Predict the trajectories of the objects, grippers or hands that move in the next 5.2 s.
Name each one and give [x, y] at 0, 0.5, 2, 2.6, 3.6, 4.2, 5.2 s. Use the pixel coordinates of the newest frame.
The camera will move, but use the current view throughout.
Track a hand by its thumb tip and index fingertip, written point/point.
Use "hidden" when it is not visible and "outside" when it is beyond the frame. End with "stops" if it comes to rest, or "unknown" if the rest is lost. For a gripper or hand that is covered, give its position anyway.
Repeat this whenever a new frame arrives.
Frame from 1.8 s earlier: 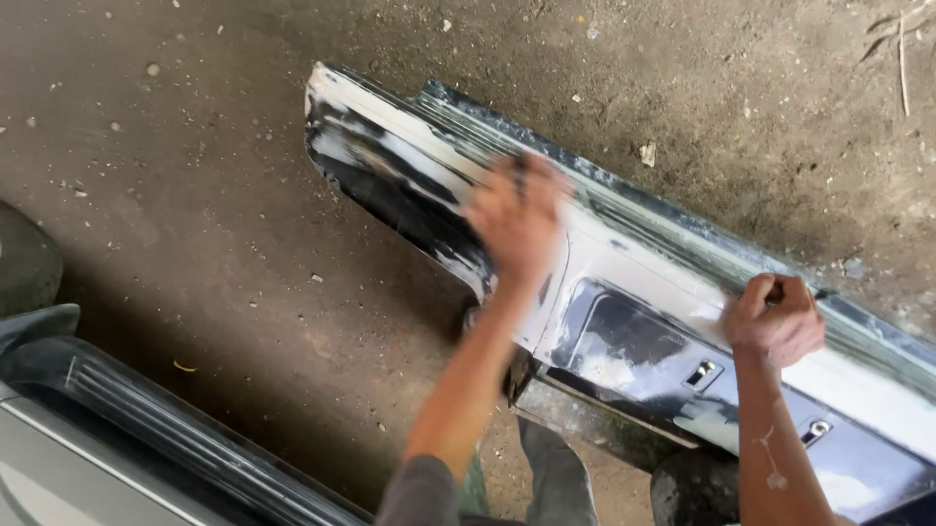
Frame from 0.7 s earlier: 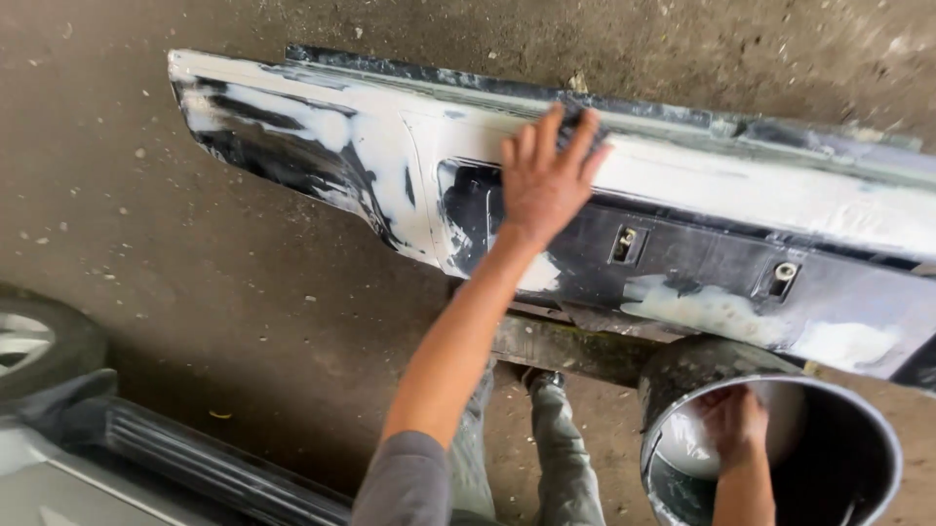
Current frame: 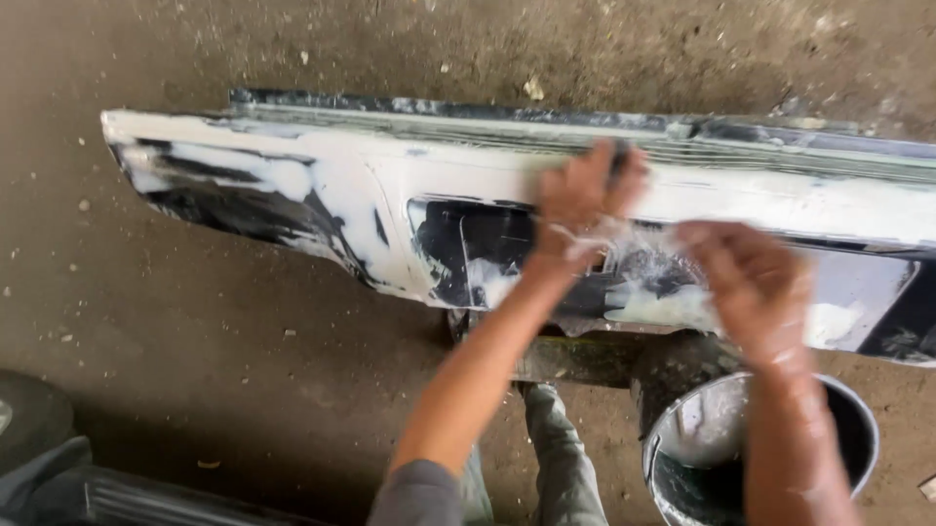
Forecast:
black sanding pad: [616, 164] [479, 124] [343, 138] [341, 170] [406, 127] [388, 193] [424, 168]
left hand: [629, 183]/[621, 145] [537, 133]/[527, 98] [405, 158]/[365, 131] [365, 163]/[343, 147] [435, 128]/[401, 99] [330, 113]/[320, 97] [331, 109]/[317, 107]
right hand: [700, 239]/[691, 236] [727, 87]/[722, 116] [746, 119]/[751, 113] [757, 135]/[748, 143] [738, 121]/[742, 121] [374, 192]/[406, 153] [417, 155]/[450, 127]

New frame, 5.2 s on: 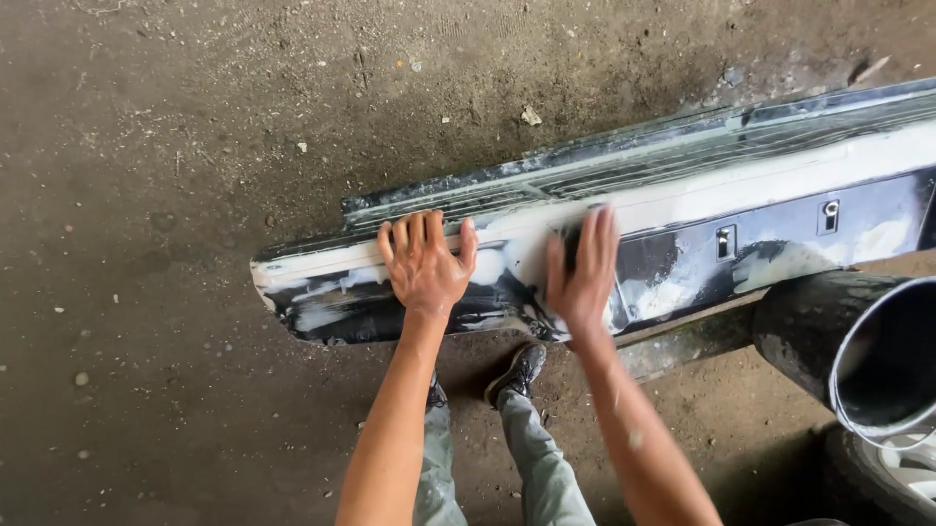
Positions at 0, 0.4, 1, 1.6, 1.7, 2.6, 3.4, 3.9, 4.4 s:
black sanding pad: [575, 248] [574, 235] [575, 239] [620, 202] [621, 200] [508, 287] [523, 271] [619, 211] [588, 229]
left hand: [466, 222]/[438, 223] [463, 221]/[435, 221] [462, 224]/[432, 224] [468, 224]/[437, 218] [467, 230]/[436, 223] [477, 256]/[432, 227] [466, 251]/[432, 232] stops
right hand: [558, 238]/[597, 206] [555, 227]/[590, 196] [556, 228]/[593, 199] [591, 212]/[598, 196] [597, 204]/[630, 176] [500, 288]/[516, 259] [529, 261]/[545, 230] [571, 229]/[596, 199] [566, 222]/[603, 200]

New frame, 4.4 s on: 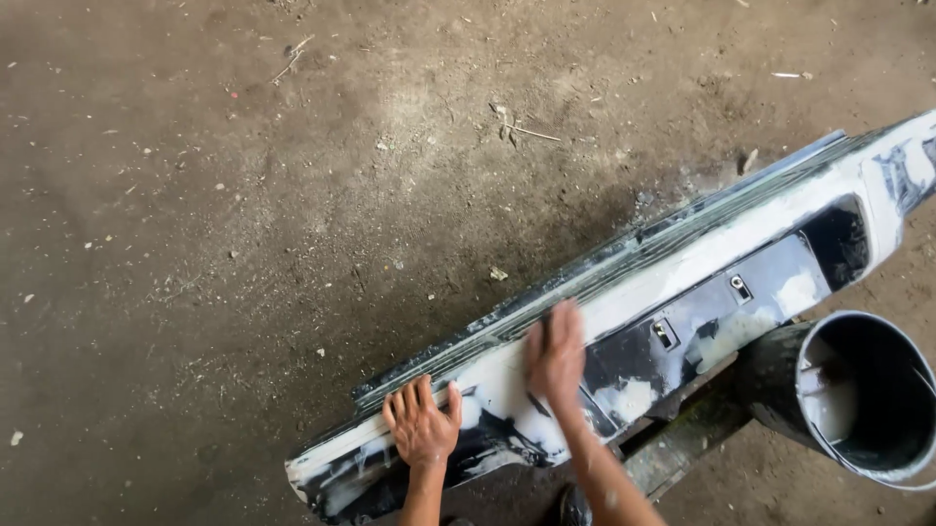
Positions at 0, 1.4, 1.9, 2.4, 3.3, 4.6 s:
black sanding pad: [550, 336] [531, 354] [578, 302] [526, 368] [514, 380] [583, 286]
right hand: [531, 336]/[552, 310] [522, 362]/[524, 335] [547, 305]/[574, 281] [526, 352]/[544, 328] [510, 380]/[509, 356] [541, 325]/[544, 294]

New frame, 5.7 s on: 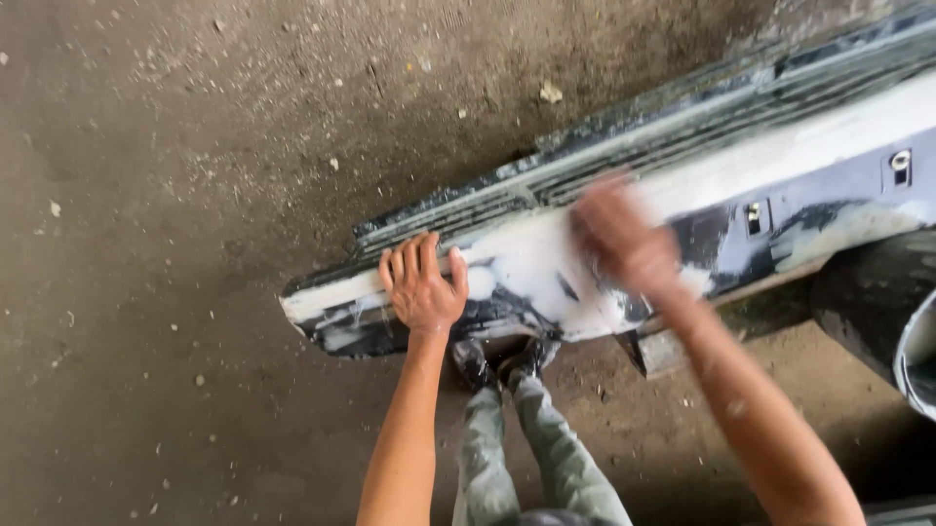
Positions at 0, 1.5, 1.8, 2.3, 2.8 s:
black sanding pad: [597, 222] [480, 274] [521, 261] [578, 311] [596, 307]
left hand: [454, 241]/[434, 228] [433, 244]/[413, 231] [427, 251]/[410, 233] [431, 256]/[418, 240] [434, 259]/[421, 243]
right hand: [574, 240]/[573, 206] [490, 267]/[511, 234] [519, 240]/[555, 223] [554, 294]/[601, 284] [596, 289]/[639, 286]

